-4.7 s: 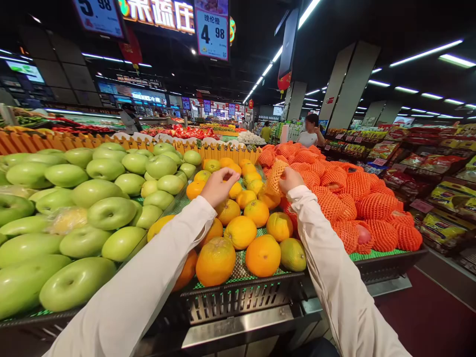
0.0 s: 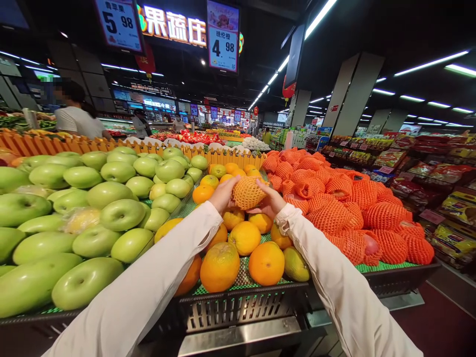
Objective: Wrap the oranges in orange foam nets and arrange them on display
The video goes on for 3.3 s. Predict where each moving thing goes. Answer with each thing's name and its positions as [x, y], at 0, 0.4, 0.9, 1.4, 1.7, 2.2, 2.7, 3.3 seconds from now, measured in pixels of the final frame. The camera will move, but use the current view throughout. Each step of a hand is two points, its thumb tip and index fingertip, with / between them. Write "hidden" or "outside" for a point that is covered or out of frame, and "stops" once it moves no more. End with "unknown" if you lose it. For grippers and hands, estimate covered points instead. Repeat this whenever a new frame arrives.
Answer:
yellow-green orange: [248, 193] [256, 185] [260, 183] [261, 185] [264, 183] [248, 180] [298, 171] [275, 196]
orange foam net: [248, 193] [257, 185] [261, 183] [262, 185] [264, 183] [248, 180] [299, 171] [275, 194]
left hand: [243, 174]/[244, 182] [256, 184]/[246, 178] [250, 183]/[243, 186] [257, 186]/[246, 187] [256, 197]/[247, 187] [255, 196]/[245, 172] [262, 231]/[268, 209] [258, 222]/[260, 202]
right hand: [252, 178]/[243, 189] [259, 173]/[253, 177] [260, 175]/[256, 178] [269, 169]/[253, 181] [277, 167]/[258, 176] [256, 182]/[264, 170] [305, 159]/[307, 167] [270, 205]/[277, 184]

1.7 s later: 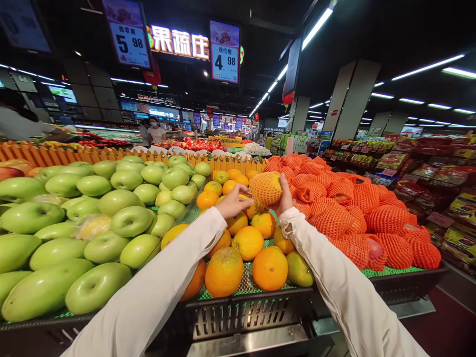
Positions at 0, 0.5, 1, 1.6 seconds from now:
yellow-green orange: [266, 188] [251, 186] [299, 177] [277, 201]
orange foam net: [266, 188] [251, 186] [299, 177] [277, 200]
left hand: [258, 202]/[249, 193] [258, 202]/[247, 178] [265, 236]/[270, 214] [261, 227]/[263, 207]
right hand: [278, 173]/[260, 182] [258, 187]/[266, 176] [305, 165]/[308, 173] [272, 210]/[279, 189]

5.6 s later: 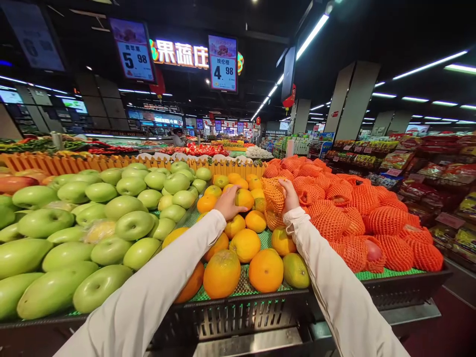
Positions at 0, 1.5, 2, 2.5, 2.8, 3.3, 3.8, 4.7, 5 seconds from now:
orange with green stem patch: [243, 199] [254, 220] [256, 214] [257, 211] [251, 201] [250, 200] [249, 203] [260, 196] [258, 207]
orange foam net: [273, 195] [258, 205] [263, 214] [260, 207] [253, 198] [251, 199] [248, 206] [260, 196] [258, 207]
left hand: [246, 208]/[241, 189] [257, 211]/[246, 215] [261, 223]/[248, 210] [253, 210]/[256, 197] [244, 191]/[245, 196] [239, 186]/[235, 187] [244, 188]/[238, 195] [245, 206]/[245, 190] [258, 226]/[262, 190]
right hand: [278, 181]/[277, 178] [261, 183]/[261, 191] [262, 189]/[262, 193] [256, 183]/[252, 191] [262, 185]/[246, 194] [254, 196]/[251, 191] [254, 200]/[249, 195] [272, 184]/[260, 182] [261, 188]/[255, 187]

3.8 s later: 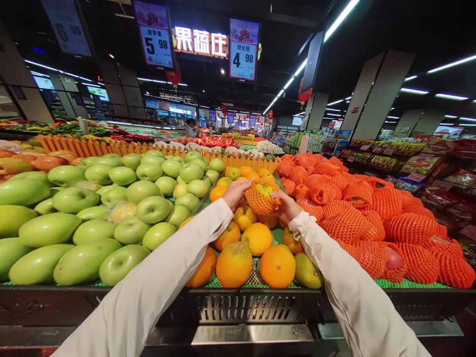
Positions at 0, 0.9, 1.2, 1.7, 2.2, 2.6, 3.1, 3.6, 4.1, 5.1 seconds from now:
orange with green stem patch: [263, 196] [274, 191] [272, 202] [200, 155] [237, 176] [264, 192] [257, 192] [251, 192] [251, 192] [258, 201]
orange foam net: [261, 199] [274, 191] [271, 202] [200, 155] [237, 176] [264, 192] [257, 192] [251, 192] [251, 192] [258, 201]
bright orange: hidden hidden hidden [267, 216] [269, 213] [292, 180] [301, 177] [308, 174] [324, 172] [315, 174]
left hand: [259, 181]/[252, 187] [259, 199]/[260, 184] [272, 220]/[278, 184] [218, 153]/[188, 156] unknown
right hand: [269, 194]/[263, 188] [288, 179]/[274, 176] [276, 182]/[270, 181] [271, 201]/[270, 184] [271, 220]/[263, 203] [275, 187]/[300, 166] [283, 178]/[311, 164] [292, 172]/[318, 164] [306, 167]/[331, 165] [296, 170]/[321, 165]

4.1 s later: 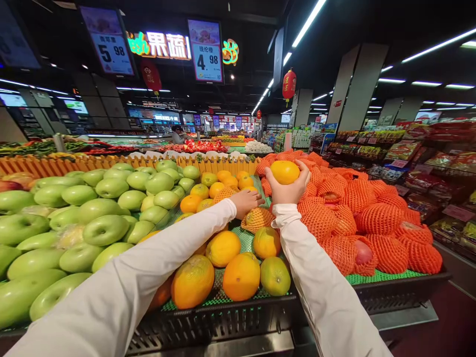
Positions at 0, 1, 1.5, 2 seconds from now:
orange with green stem patch: [225, 196] [230, 206] [233, 212] [239, 212]
orange foam net: [225, 196] [230, 206] [233, 212] [239, 212]
bright orange: [285, 172] [277, 174] [274, 175] [270, 179]
left hand: [247, 214]/[260, 205] [248, 218]/[252, 192] [238, 217]/[238, 195] [236, 225]/[244, 201]
right hand: [268, 168]/[296, 162] [260, 172]/[286, 164] [257, 174]/[282, 165] [256, 175]/[269, 171]

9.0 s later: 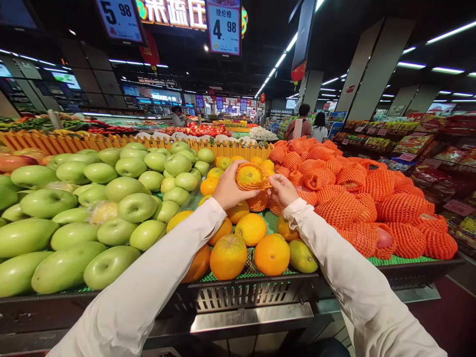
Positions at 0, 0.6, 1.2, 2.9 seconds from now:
bright orange: [250, 177] [265, 180] [283, 173] [232, 200]
orange foam net with sticker: [254, 180] [265, 177] [284, 172] [232, 200]
small yellowish orange: [238, 211] [238, 211] [238, 208] [208, 202]
left hand: [259, 191]/[249, 166] [258, 198]/[254, 166] [232, 218]/[241, 198] [208, 212]/[213, 198]

